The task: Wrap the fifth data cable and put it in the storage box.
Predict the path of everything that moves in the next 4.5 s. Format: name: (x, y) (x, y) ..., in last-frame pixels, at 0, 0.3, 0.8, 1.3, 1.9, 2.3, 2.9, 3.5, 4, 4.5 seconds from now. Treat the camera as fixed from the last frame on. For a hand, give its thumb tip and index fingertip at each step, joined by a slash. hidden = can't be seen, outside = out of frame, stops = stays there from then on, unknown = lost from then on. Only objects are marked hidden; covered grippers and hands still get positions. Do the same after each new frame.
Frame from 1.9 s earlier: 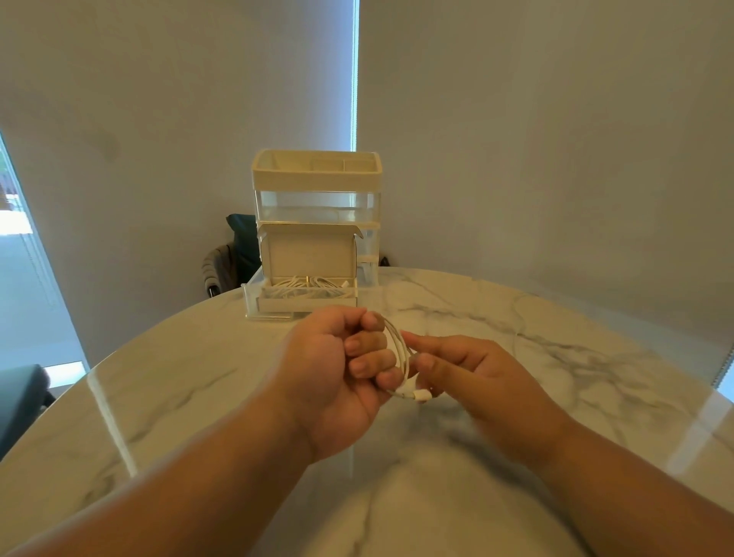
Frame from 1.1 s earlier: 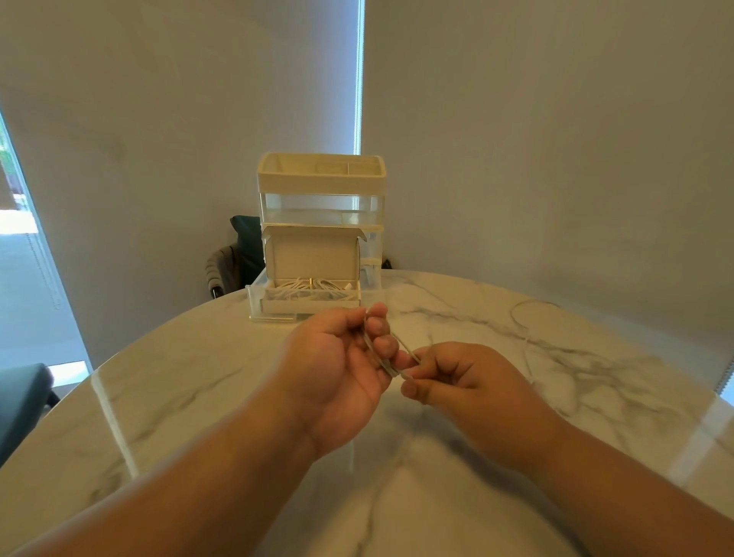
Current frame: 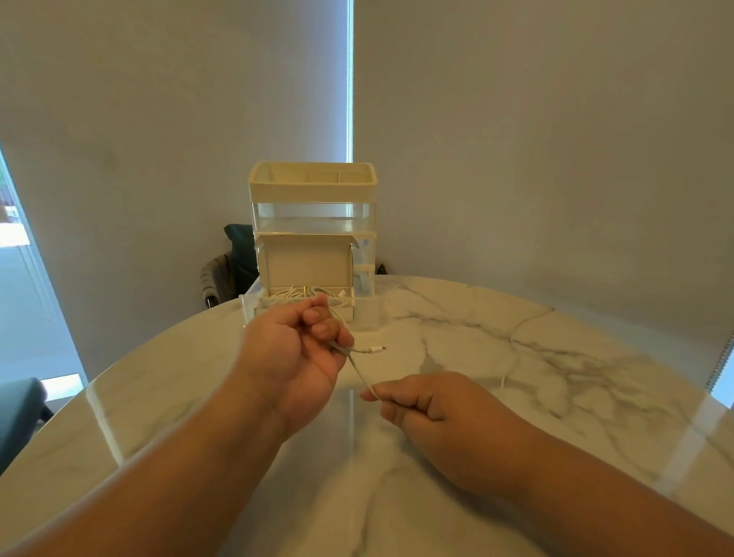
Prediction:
white data cable: (344, 349) (335, 339) (377, 420) (395, 431) (404, 450) (405, 427) (401, 401) (387, 372) (347, 358) (342, 354)
left hand: (322, 305)/(328, 296) (324, 299)/(343, 294) (390, 403)/(402, 411) (407, 404)/(427, 414) (432, 439)/(448, 441) (423, 418)/(444, 421) (390, 349)/(392, 370) (358, 331)/(367, 344) (338, 309)/(351, 304) (338, 317)/(355, 314)
right hand: (381, 403)/(354, 392) (385, 397)/(372, 393) (397, 391)/(383, 397) (412, 387)/(405, 395) (413, 393)/(405, 395) (432, 374)/(422, 371) (402, 382)/(387, 358) (395, 380)/(366, 383) (384, 416)/(353, 403) (389, 404)/(378, 404)

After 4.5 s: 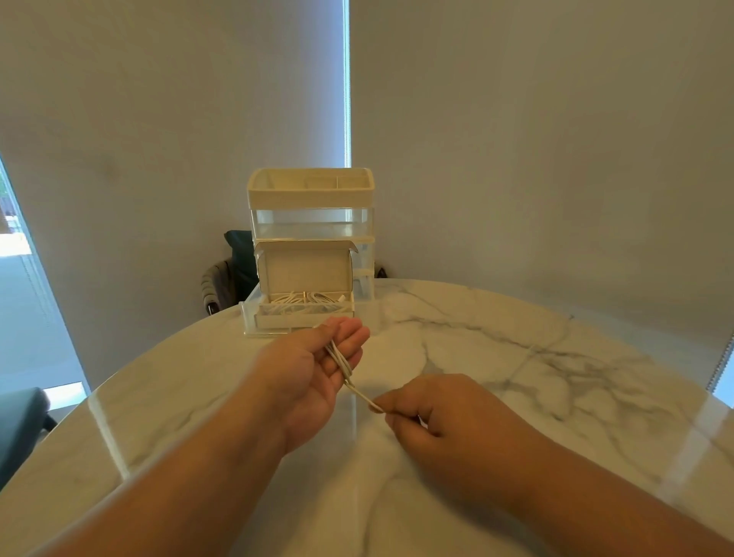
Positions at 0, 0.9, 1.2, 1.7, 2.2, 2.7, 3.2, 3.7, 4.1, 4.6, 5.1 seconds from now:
white data cable: (341, 361) (354, 374) (354, 372) (361, 383) (386, 435) (398, 442) (407, 423) (398, 437) (406, 405) (373, 367) (355, 374)
left hand: (337, 324)/(354, 320) (357, 342)/(362, 342) (351, 339)/(363, 338) (367, 346)/(372, 345) (416, 423)/(412, 427) (411, 396)/(444, 415) (418, 444)/(439, 435) (416, 417)/(431, 432) (399, 370)/(405, 388) (351, 335)/(352, 339) (348, 334)/(366, 331)
right hand: (388, 410)/(378, 410) (368, 405)/(345, 381) (367, 404)/(341, 373) (365, 424)/(355, 399) (397, 419)/(406, 418) (409, 407)/(409, 406) (414, 396)/(412, 395) (422, 390)/(417, 389) (413, 384)/(402, 390) (400, 420)/(373, 420) (376, 433)/(348, 400)

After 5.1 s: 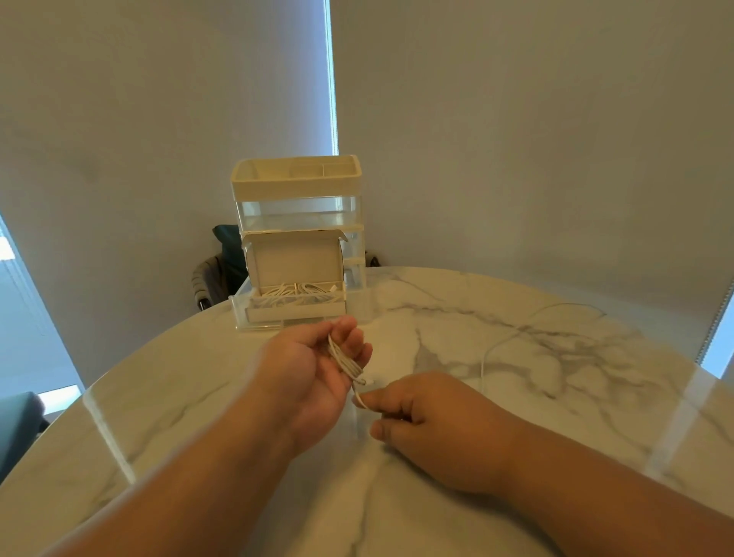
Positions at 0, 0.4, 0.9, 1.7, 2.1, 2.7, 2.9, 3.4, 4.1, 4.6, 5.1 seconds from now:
white data cable: (346, 362) (349, 369) (351, 370) (368, 375) (352, 361) (338, 368) (369, 359) (376, 419) (389, 427) (396, 395) (399, 385)
left hand: (338, 323)/(356, 318) (350, 332)/(369, 335) (357, 343)/(367, 345) (367, 339)/(383, 339) (343, 330)/(364, 327) (343, 336)/(344, 330) (388, 377)/(402, 372) (391, 363)/(418, 392) (403, 414)/(427, 418) (402, 415)/(423, 417) (393, 352)/(397, 376)
right hand: (369, 419)/(341, 389) (365, 407)/(374, 412) (363, 415)/(327, 384) (377, 376)/(397, 410) (363, 395)/(379, 420) (369, 394)/(370, 403) (377, 391)/(365, 396) (387, 391)/(391, 405) (406, 368)/(398, 369) (408, 367)/(400, 365) (410, 358)/(398, 361)

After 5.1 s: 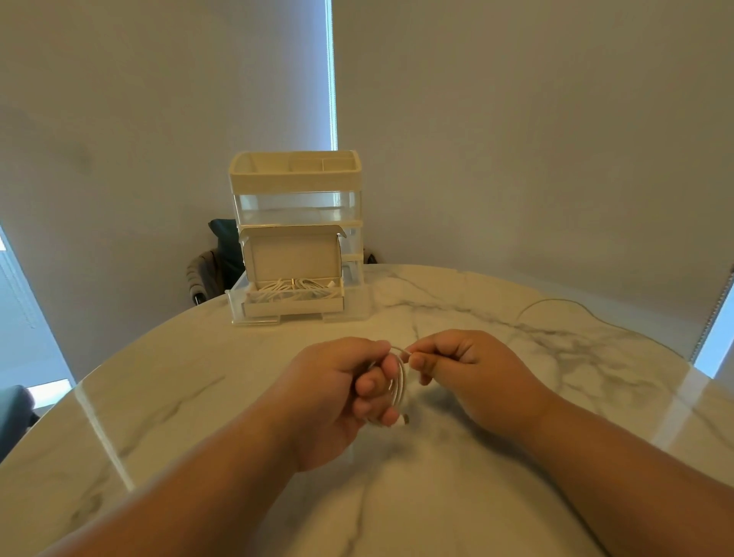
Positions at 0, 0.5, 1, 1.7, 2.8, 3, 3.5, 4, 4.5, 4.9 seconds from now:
white data cable: (398, 381) (359, 347) (344, 334) (352, 363) (381, 428) (384, 430) (402, 396) (401, 391) (403, 380) (377, 351)
left hand: (392, 347)/(397, 372) (335, 308)/(339, 328) (319, 304)/(323, 311) (361, 330)/(367, 327) (406, 416)/(419, 414) (403, 416)/(422, 412) (394, 432)/(423, 422) (413, 364)/(422, 405) (412, 359)/(413, 402) (352, 315)/(365, 347)
right hand: (409, 354)/(397, 357) (384, 377)/(401, 416) (362, 405)/(326, 378) (363, 391)/(375, 401) (395, 391)/(390, 383) (397, 390)/(392, 385) (405, 375)/(401, 372) (408, 361)/(401, 363) (401, 361)/(393, 367) (400, 362)/(390, 378)

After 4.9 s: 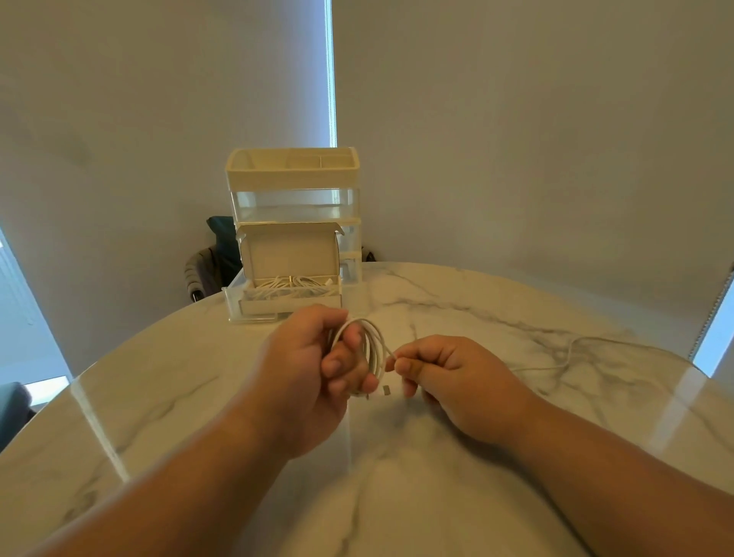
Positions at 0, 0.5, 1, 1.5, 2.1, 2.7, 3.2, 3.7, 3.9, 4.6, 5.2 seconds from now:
white data cable: (374, 349) (371, 349) (357, 336) (332, 349) (352, 362) (330, 369) (390, 343) (380, 347) (357, 334) (321, 332) (318, 336)
left hand: (349, 312)/(361, 345) (353, 320)/(358, 347) (337, 310)/(338, 324) (333, 297)/(347, 313) (348, 309)/(366, 323) (327, 311)/(344, 323) (395, 351)/(405, 386) (355, 307)/(365, 336) (331, 296)/(334, 310) (308, 285)/(329, 282) (304, 292)/(324, 291)
right hand: (397, 360)/(387, 376) (398, 346)/(395, 307) (373, 369)/(373, 371) (387, 374)/(390, 388) (389, 366)/(388, 388) (383, 358)/(381, 370) (412, 325)/(381, 285) (400, 345)/(381, 331) (383, 377)/(361, 377) (372, 380)/(347, 375) (356, 391)/(336, 392)

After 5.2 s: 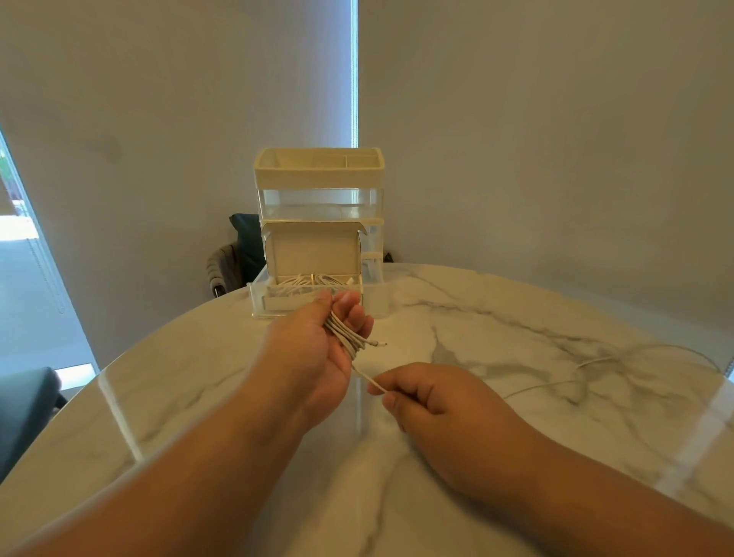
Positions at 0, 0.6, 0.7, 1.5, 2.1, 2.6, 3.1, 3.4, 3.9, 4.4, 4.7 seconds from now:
white data cable: (345, 334) (394, 348) (397, 360) (405, 428) (430, 386) (424, 393) (425, 384) (430, 380) (423, 405) (389, 353) (356, 340)
left hand: (332, 290)/(352, 289) (426, 373)/(426, 365) (426, 394)/(419, 395) (422, 431)/(443, 421) (431, 387)/(446, 417) (429, 403)/(444, 413) (436, 410)/(448, 410) (440, 389)/(455, 412) (451, 394)/(469, 421) (386, 309)/(405, 316) (357, 296)/(380, 292)
right hand: (382, 390)/(361, 390) (400, 383)/(383, 383) (402, 393)/(385, 394) (419, 393)/(421, 396) (426, 366)/(424, 372) (430, 362)/(423, 367) (433, 358)/(429, 366) (435, 356)/(428, 354) (431, 355)/(426, 356) (411, 382)/(414, 414) (384, 397)/(357, 397)

